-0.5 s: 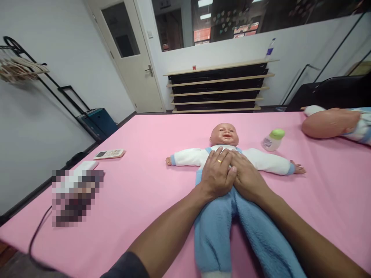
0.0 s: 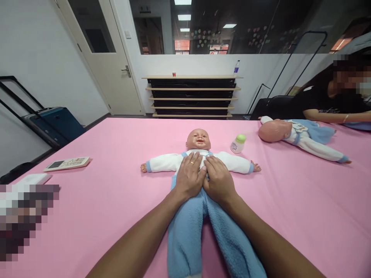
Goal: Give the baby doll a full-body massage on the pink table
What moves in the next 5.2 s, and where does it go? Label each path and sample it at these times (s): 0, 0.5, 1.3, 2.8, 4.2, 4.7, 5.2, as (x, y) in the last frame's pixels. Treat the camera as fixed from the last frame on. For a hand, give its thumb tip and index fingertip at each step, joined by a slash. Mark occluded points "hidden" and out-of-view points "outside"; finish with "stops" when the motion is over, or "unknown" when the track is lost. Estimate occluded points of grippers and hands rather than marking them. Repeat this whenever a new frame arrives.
left hand: (206, 168)/(205, 157) (206, 174)/(206, 158) (198, 165)/(196, 154) (207, 174)/(206, 159) (207, 172)/(209, 159) (191, 144)/(190, 137) (200, 134)/(200, 128)
right hand: (206, 172)/(203, 160) (200, 174)/(197, 157) (201, 176)/(195, 168) (201, 176)/(195, 161) (202, 173)/(198, 157) (213, 151)/(210, 143) (205, 133)/(202, 128)

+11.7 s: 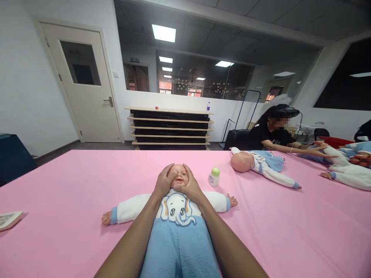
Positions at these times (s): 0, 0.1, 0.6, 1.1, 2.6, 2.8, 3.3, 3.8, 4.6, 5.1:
left hand: (177, 171)/(175, 164) (177, 172)/(176, 164) (176, 182)/(172, 165) (174, 185)/(170, 165) (171, 180)/(170, 165) (172, 181)/(170, 165) (170, 180)/(170, 165) (174, 183)/(170, 165) (174, 183)/(169, 165) (170, 176)/(169, 165)
right hand: (176, 187)/(185, 164) (176, 187)/(185, 165) (176, 189)/(184, 164) (175, 186)/(183, 164) (183, 180)/(183, 165) (183, 179)/(183, 165) (181, 181)/(182, 165) (178, 184)/(183, 165) (179, 184)/(184, 164) (185, 175)/(183, 165)

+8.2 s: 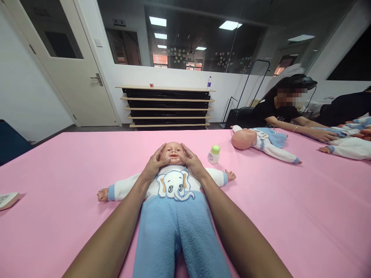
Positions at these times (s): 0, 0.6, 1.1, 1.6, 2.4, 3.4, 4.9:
left hand: (171, 158)/(167, 144) (173, 162)/(166, 144) (165, 152)/(166, 144) (171, 159)/(167, 144) (172, 159)/(166, 144) (170, 157)/(166, 144) (174, 162)/(166, 144)
right hand: (181, 156)/(182, 143) (177, 162)/(183, 143) (184, 151)/(182, 143) (178, 159)/(183, 144) (178, 160)/(183, 143) (180, 157)/(183, 144) (176, 163)/(183, 144)

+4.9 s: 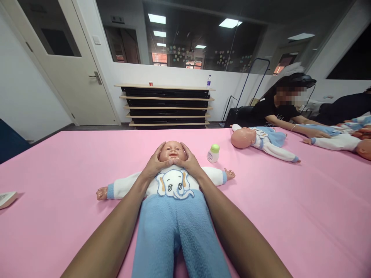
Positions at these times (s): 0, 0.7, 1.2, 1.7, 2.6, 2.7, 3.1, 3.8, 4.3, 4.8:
left hand: (173, 161)/(165, 143) (171, 157)/(166, 143) (166, 152)/(166, 143) (171, 159)/(165, 143) (169, 155)/(165, 143) (168, 154)/(165, 143) (173, 159)/(166, 142) (164, 151)/(166, 143) (172, 159)/(165, 143) (164, 150)/(165, 143)
right hand: (175, 161)/(183, 142) (177, 158)/(183, 142) (183, 151)/(182, 142) (177, 159)/(182, 142) (179, 156)/(182, 142) (181, 153)/(182, 143) (176, 158)/(182, 142) (185, 149)/(182, 143) (176, 160)/(183, 142) (185, 149)/(183, 143)

